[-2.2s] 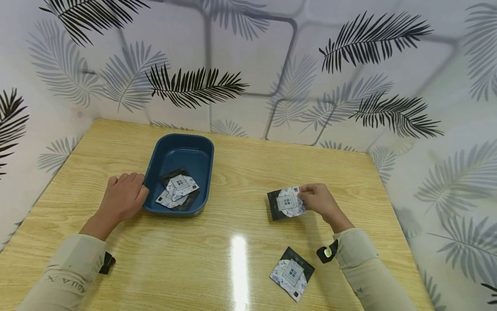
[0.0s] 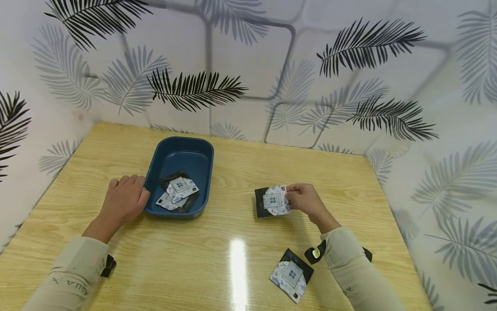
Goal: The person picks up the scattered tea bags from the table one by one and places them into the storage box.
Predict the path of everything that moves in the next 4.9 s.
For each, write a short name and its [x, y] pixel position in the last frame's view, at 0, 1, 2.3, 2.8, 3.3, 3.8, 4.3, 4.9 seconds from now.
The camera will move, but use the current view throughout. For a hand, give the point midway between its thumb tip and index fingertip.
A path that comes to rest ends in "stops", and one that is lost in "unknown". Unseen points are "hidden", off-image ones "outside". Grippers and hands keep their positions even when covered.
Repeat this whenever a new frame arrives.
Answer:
black and white tea bag packet: [273, 201] [264, 186] [250, 178] [243, 175] [229, 200] stops
right hand: [283, 189] [277, 177] [264, 169] [258, 166] [249, 170] [242, 186] [236, 196] [235, 195]

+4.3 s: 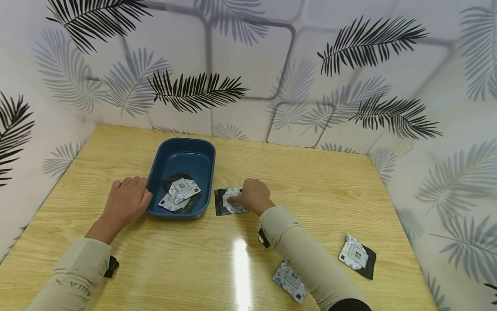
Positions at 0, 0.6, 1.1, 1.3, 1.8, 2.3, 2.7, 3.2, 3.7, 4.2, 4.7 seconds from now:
black and white tea bag packet: [230, 201] [229, 200] [231, 194] [233, 191] [236, 177] [236, 165] [233, 163] [233, 158] [233, 151] [211, 159] [196, 171]
right hand: [238, 196] [237, 196] [239, 189] [245, 184] [249, 170] [249, 164] [246, 162] [247, 158] [244, 154] [225, 157] [210, 169]

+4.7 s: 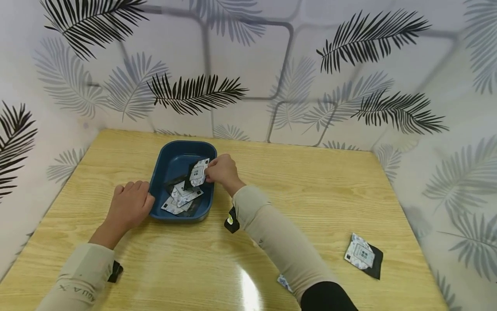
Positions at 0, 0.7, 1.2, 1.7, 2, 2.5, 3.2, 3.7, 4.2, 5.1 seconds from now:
black and white tea bag packet: [284, 282] [284, 282] [284, 282] [284, 282] [284, 282] [284, 282] [299, 273] [294, 252] [291, 245] [292, 217]
right hand: [212, 170] [211, 160] [244, 161] [270, 184] [277, 205] [293, 239] [293, 255] [288, 234] [292, 224] [299, 202]

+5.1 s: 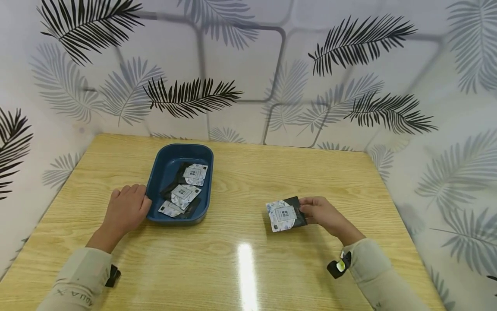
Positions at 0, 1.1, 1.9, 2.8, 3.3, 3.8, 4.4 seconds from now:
black and white tea bag packet: [286, 214] [251, 187] [226, 178] [195, 177] [186, 178] [186, 172] [179, 172]
right hand: [294, 202] [263, 181] [241, 172] [213, 170] [203, 173] [206, 173] [193, 171]

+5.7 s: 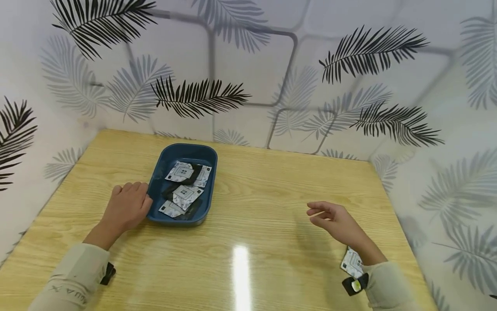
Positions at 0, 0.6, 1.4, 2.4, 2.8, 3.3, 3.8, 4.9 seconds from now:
black and white tea bag packet: [353, 263] [353, 263] [360, 264] [361, 267] [359, 267] [351, 256] [351, 251] [325, 233]
right hand: [305, 206] [345, 229] [350, 244] [348, 247] [354, 241] [352, 234] [353, 230] [328, 214]

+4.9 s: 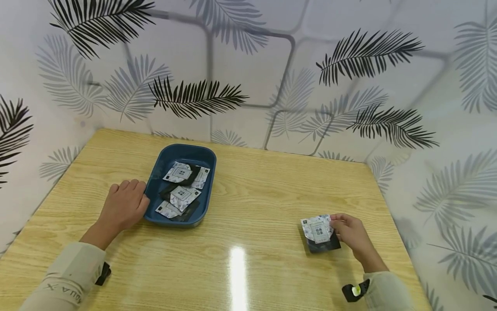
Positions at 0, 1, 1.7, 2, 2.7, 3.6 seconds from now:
black and white tea bag packet: [321, 233] [290, 214] [252, 203] [237, 198] [201, 185] [188, 200]
right hand: [325, 215] [297, 197] [262, 186] [250, 182] [220, 174] [205, 182]

